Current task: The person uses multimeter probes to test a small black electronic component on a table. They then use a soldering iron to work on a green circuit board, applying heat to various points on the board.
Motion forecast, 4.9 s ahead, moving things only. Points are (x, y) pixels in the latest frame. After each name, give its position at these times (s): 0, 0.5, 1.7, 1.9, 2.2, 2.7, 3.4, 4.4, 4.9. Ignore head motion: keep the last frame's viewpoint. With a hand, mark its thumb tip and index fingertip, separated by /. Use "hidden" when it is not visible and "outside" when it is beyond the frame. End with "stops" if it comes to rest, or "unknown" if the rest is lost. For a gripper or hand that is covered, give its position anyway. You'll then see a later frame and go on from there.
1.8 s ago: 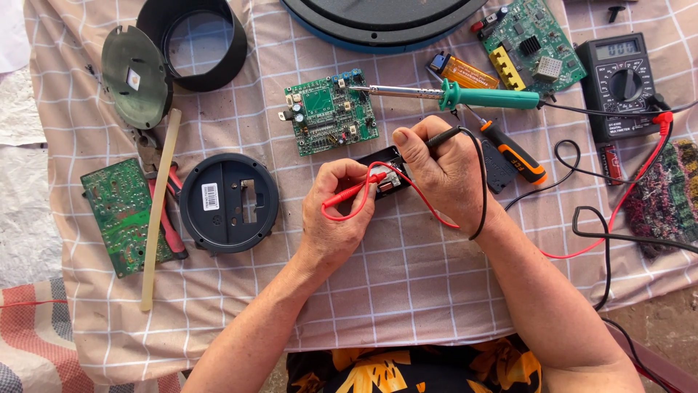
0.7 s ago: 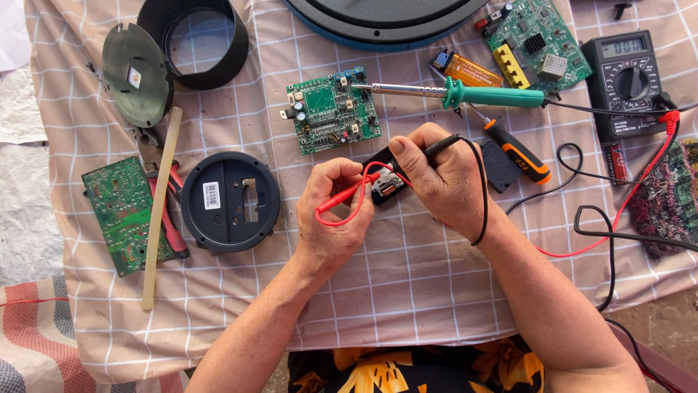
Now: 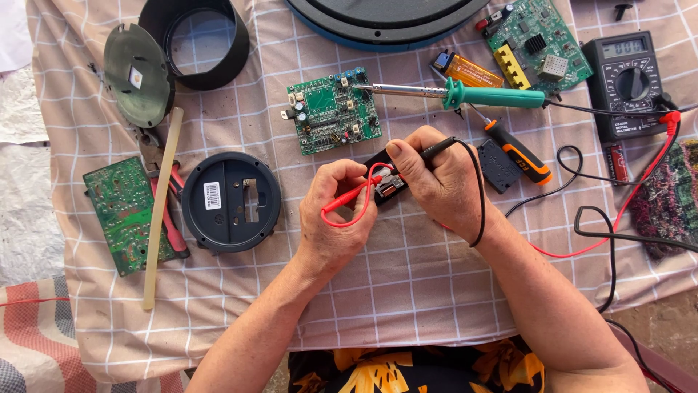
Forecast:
red multimeter probe: (346, 198) (345, 199) (345, 202) (351, 186) (349, 175) (357, 164) (377, 199) (432, 287) (440, 315)
black multimeter probe: (432, 151) (426, 155) (431, 159) (433, 171) (428, 179) (462, 175) (422, 189) (428, 252) (440, 272)
orange and black screwdriver: (516, 151) (516, 151) (516, 151) (516, 151) (516, 151) (516, 151) (516, 151) (516, 151) (562, 190)
left hand: (368, 187)/(362, 171) (366, 189)/(362, 172) (364, 193)/(359, 171) (360, 183)/(367, 185) (363, 181)/(371, 180) (362, 180)/(364, 156) (404, 246)/(378, 189) (437, 282)/(434, 277) (442, 312)/(436, 304)
right hand: (393, 137)/(403, 163) (388, 144)/(400, 167) (389, 152)/(397, 168) (392, 160)/(388, 156) (396, 160)/(386, 144) (419, 149)/(414, 126) (402, 155)/(393, 135) (525, 231)/(524, 214) (494, 179)/(501, 136)

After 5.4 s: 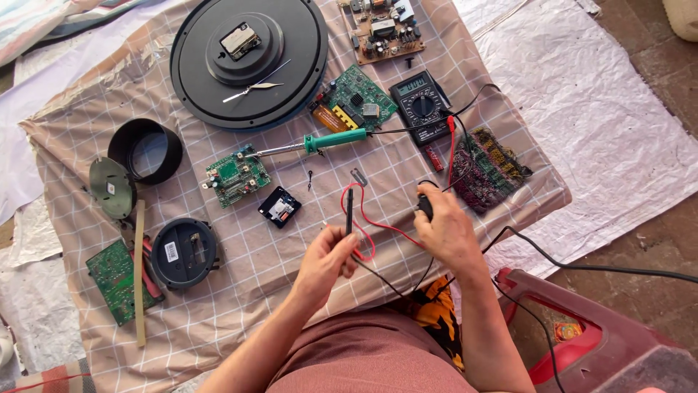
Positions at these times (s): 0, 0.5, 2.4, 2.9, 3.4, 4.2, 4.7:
red multimeter probe: (349, 247) (362, 190) (359, 174) stops
black multimeter probe: (349, 214) (381, 172) (380, 188) stops
orange and black screwdriver: (424, 202) (435, 197) (388, 216) (355, 220) (330, 205) (324, 209) (324, 209)
flat black plastic cover: (425, 209) (439, 206) (400, 227) (365, 226) (339, 211) (320, 225) (320, 225)
left hand: (354, 236)/(354, 237) (375, 178)/(371, 177) unknown
right hand: (420, 216)/(418, 188) (429, 211)/(432, 186) (377, 226)/(385, 198) (345, 227)/(349, 205) (325, 214)/(321, 188) (324, 147)/(320, 158) (318, 139)/(323, 142)

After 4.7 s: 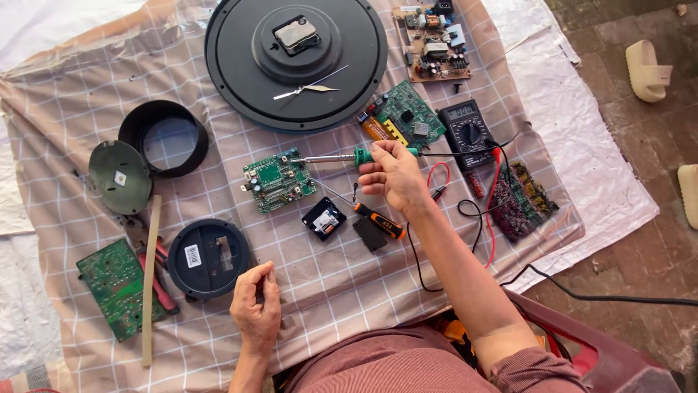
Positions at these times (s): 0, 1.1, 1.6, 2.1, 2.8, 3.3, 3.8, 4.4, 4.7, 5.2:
green-handled soldering iron: (365, 156) (430, 184) (536, 199) (489, 197) (424, 195) (397, 196) (387, 197) (377, 202) stops
small green circuit board with capacitors: (279, 180) (279, 180) (279, 180) (279, 180) (304, 176) stops
left hand: (269, 275)/(269, 266) (271, 275)/(269, 267) (283, 274)/(274, 257) (302, 215)/(250, 160) (319, 200)/(281, 162) (326, 203)/(286, 163) stops
right hand: (373, 146)/(375, 149) (431, 177)/(437, 170) (553, 188)/(622, 160) (539, 195)/(514, 192) (464, 208)/(447, 192) (428, 201)/(420, 191) (409, 204)/(409, 198) (394, 209)/(397, 204) stops

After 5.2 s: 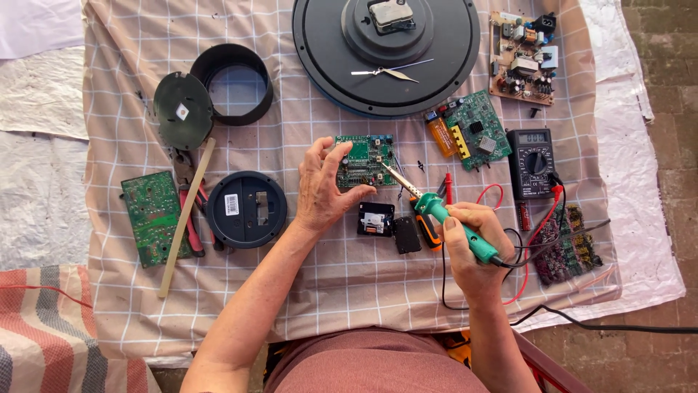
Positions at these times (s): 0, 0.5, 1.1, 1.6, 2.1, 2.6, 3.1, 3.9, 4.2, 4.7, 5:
green-handled soldering iron: (432, 206) (433, 205) (433, 205) (433, 205) (432, 206) (460, 256) (451, 246) (447, 241) (457, 246) (442, 219) (436, 217)
left hand: (374, 190)/(347, 144) (383, 251)/(368, 194) (379, 230)/(363, 191) (349, 159)/(326, 130) (357, 161)/(349, 138) stops
right hand: (450, 215)/(451, 212) (451, 214)/(452, 211) (451, 215)/(453, 211) (452, 214)/(453, 212) (451, 213)/(454, 213) (507, 263)/(504, 272) (492, 251)/(490, 262) (483, 243)/(480, 253) (504, 258)/(503, 263) (470, 233)/(469, 232) (464, 231)/(464, 230)

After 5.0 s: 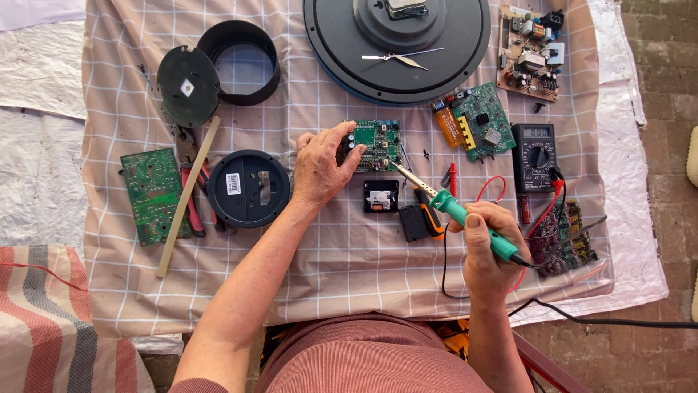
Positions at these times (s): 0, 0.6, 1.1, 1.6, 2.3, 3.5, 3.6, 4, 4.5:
green-handled soldering iron: (445, 202) (445, 203) (444, 203) (460, 232) (455, 226) (450, 199) (447, 198) stops
right hand: (473, 215)/(472, 215) (471, 213)/(471, 216) (469, 212)/(471, 215) (503, 237)/(496, 244) (488, 229)/(484, 238) (475, 213)/(475, 213) (471, 212)/(473, 210) (469, 206)/(470, 207) (466, 208)/(468, 212)

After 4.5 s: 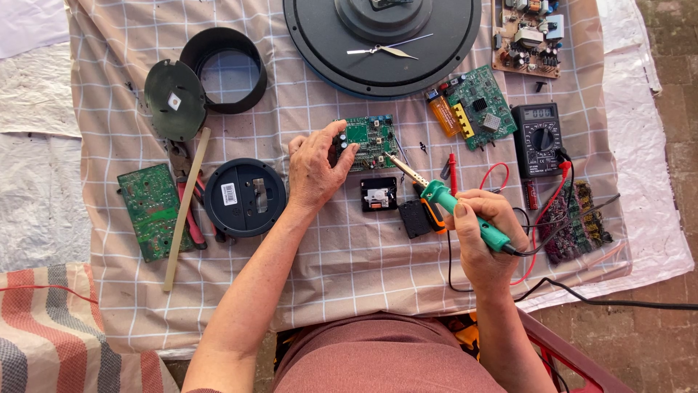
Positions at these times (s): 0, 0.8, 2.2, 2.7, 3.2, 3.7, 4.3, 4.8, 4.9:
green-handled soldering iron: (437, 193) (438, 192) (451, 222) (457, 226) (447, 197) (437, 191) stops
right hand: (463, 203)/(465, 207) (463, 200)/(465, 205) (487, 223)/(483, 234) (499, 229)/(494, 235) (478, 210)/(479, 211) (465, 203)/(467, 204) (460, 199)/(463, 206) stops

